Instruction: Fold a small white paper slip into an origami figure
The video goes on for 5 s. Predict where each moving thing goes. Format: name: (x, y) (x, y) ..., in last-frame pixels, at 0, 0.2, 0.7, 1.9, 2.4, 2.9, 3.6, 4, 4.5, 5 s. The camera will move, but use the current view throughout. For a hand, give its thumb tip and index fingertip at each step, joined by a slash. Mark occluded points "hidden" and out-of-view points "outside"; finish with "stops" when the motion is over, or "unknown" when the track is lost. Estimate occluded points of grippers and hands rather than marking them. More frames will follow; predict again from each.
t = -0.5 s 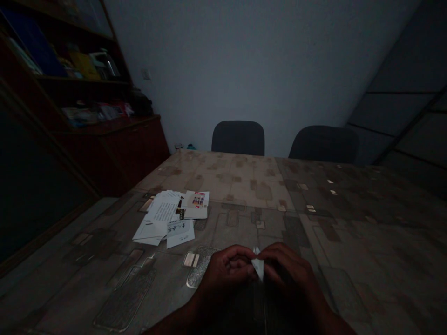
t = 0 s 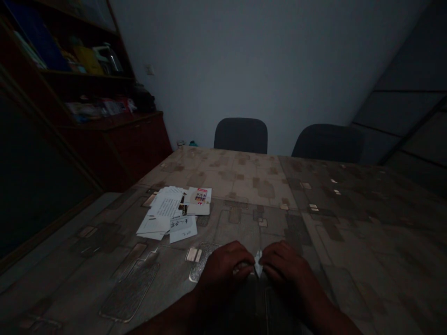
small white folded paper slip: (258, 264) (259, 268) (259, 264) (260, 266) (259, 264) (259, 263) (257, 257) (256, 254) (256, 254) (257, 266)
left hand: (249, 268)/(257, 268) (251, 273)/(258, 267) (251, 271)/(258, 266) (248, 263)/(253, 265) (245, 278)/(257, 268) (242, 268)/(256, 268) (256, 258)/(255, 265) (257, 256)/(250, 262) (256, 259)/(253, 260) (249, 261)/(252, 267)
right hand: (265, 263)/(261, 269) (265, 267)/(261, 272) (265, 267)/(263, 272) (266, 260)/(266, 259) (265, 263)/(266, 259) (267, 262)/(262, 252) (263, 258)/(263, 259) (259, 256)/(259, 255) (265, 254)/(264, 265) (266, 259)/(262, 246)

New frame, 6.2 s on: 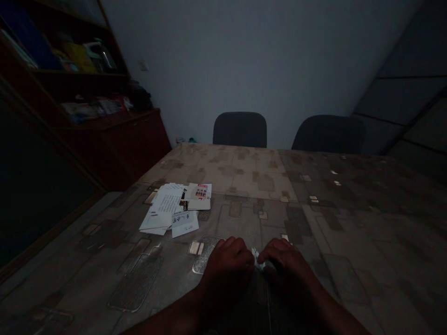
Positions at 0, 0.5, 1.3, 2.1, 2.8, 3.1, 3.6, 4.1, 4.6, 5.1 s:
small white folded paper slip: (258, 262) (261, 261) (254, 254) (254, 254) (254, 254) (254, 254) (252, 256) (257, 243) (256, 248) (256, 250)
left hand: (247, 260)/(247, 267) (256, 261)/(253, 268) (244, 261)/(245, 266) (244, 274)/(251, 267) (245, 268)/(251, 266) (246, 268)/(250, 269) (241, 260)/(252, 261) (259, 244)/(258, 242) (257, 246)/(259, 247) (259, 252)/(258, 246)
right hand: (270, 267)/(260, 265) (269, 257)/(261, 265) (262, 257)/(261, 259) (263, 256)/(260, 255) (263, 256)/(260, 257) (263, 256)/(260, 257) (262, 257)/(259, 257) (260, 248)/(263, 250) (260, 253)/(264, 255) (259, 253)/(263, 254)

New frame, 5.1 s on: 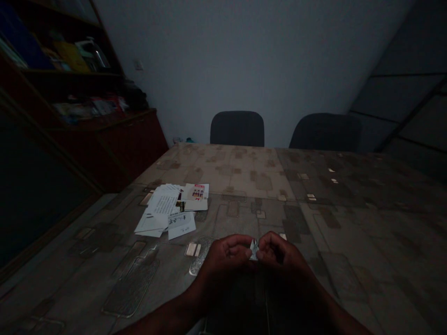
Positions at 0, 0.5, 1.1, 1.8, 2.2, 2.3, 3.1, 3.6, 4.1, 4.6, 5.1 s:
small white folded paper slip: (254, 250) (254, 252) (254, 255) (253, 260) (254, 261) (255, 263) (251, 249) stops
left hand: (256, 252)/(255, 246) (254, 256)/(252, 237) (257, 263)/(252, 240) (253, 265)/(252, 240) (256, 263)/(253, 245) (256, 259)/(254, 255) (250, 246)/(248, 257) (250, 246)/(249, 253) (251, 246)/(244, 247) (252, 249)/(246, 250) (251, 252)/(249, 253)
right hand: (256, 253)/(260, 253) (254, 256)/(260, 258) (254, 256)/(262, 259) (254, 255)/(257, 261) (253, 253)/(260, 261) (254, 251)/(261, 261) (253, 246)/(252, 246) (253, 249)/(258, 251) stops

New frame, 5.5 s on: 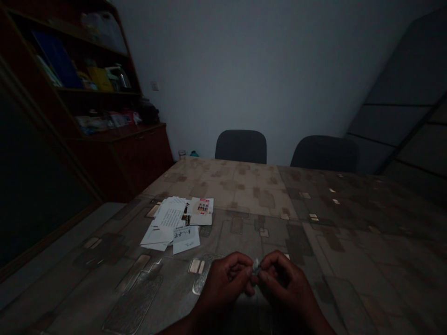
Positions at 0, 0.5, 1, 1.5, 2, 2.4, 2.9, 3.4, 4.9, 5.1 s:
small white folded paper slip: (256, 267) (255, 267) (256, 268) (256, 270) (257, 272) (258, 271) (257, 273) (256, 273) (257, 283) (257, 282)
left hand: (256, 268)/(253, 272) (254, 268)/(252, 272) (253, 268)/(251, 270) (250, 269)/(251, 273) (251, 270)/(252, 275) (255, 269)/(254, 271) (255, 269)/(252, 275) (250, 266)/(251, 272) (252, 277)/(253, 286) (253, 279)/(254, 287)
right hand: (259, 271)/(262, 274) (262, 274)/(261, 275) (263, 274)/(262, 282) (266, 275)/(263, 277) (262, 275)/(260, 277) (262, 269)/(262, 272) (262, 271)/(262, 273) (262, 271)/(262, 275) (261, 279)/(261, 285) (261, 280)/(260, 285)

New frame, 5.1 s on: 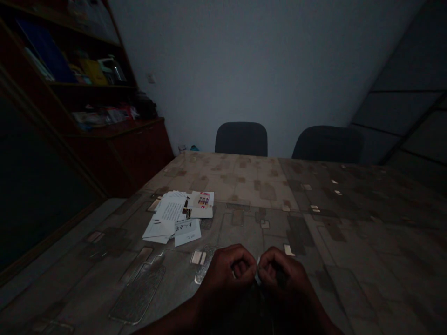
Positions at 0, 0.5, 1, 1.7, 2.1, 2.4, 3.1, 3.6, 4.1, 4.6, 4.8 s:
small white folded paper slip: (258, 272) (257, 274) (258, 275) (257, 276) (258, 275) (258, 275) (259, 267) (256, 264) (260, 266) (256, 260) (253, 258)
left hand: (254, 269)/(255, 276) (252, 264)/(256, 267) (255, 264)/(257, 271) (253, 266)/(255, 270) (254, 262)/(255, 269) (254, 264)/(254, 270) (260, 263)/(254, 263) (256, 257)/(254, 262) (257, 270)/(258, 266) (254, 258)/(252, 259) (248, 255)/(249, 257)

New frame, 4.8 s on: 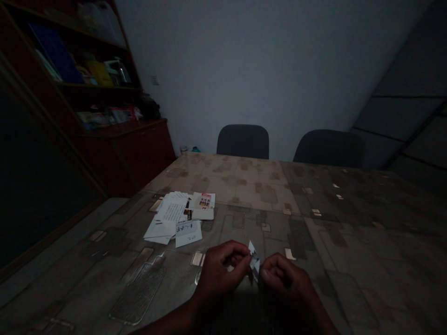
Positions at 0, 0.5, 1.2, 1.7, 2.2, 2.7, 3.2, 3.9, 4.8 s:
small white folded paper slip: (254, 262) (255, 261) (257, 260) (257, 263) (262, 270) (265, 282) (263, 279) (262, 281) (259, 269)
left hand: (249, 258)/(250, 261) (250, 258)/(252, 262) (257, 262)/(254, 265) (263, 265)/(254, 267) (262, 271)/(256, 271) (260, 282)/(260, 284) (258, 277)/(260, 279) (257, 278)/(259, 279) (256, 267)/(253, 266)
right hand: (259, 272)/(264, 281) (257, 275)/(258, 281) (261, 272)/(258, 280) (264, 269)/(260, 273) (274, 260)/(268, 256) (266, 269)/(263, 275) (267, 269)/(258, 272) (263, 272)/(259, 277) (268, 272)/(261, 276)

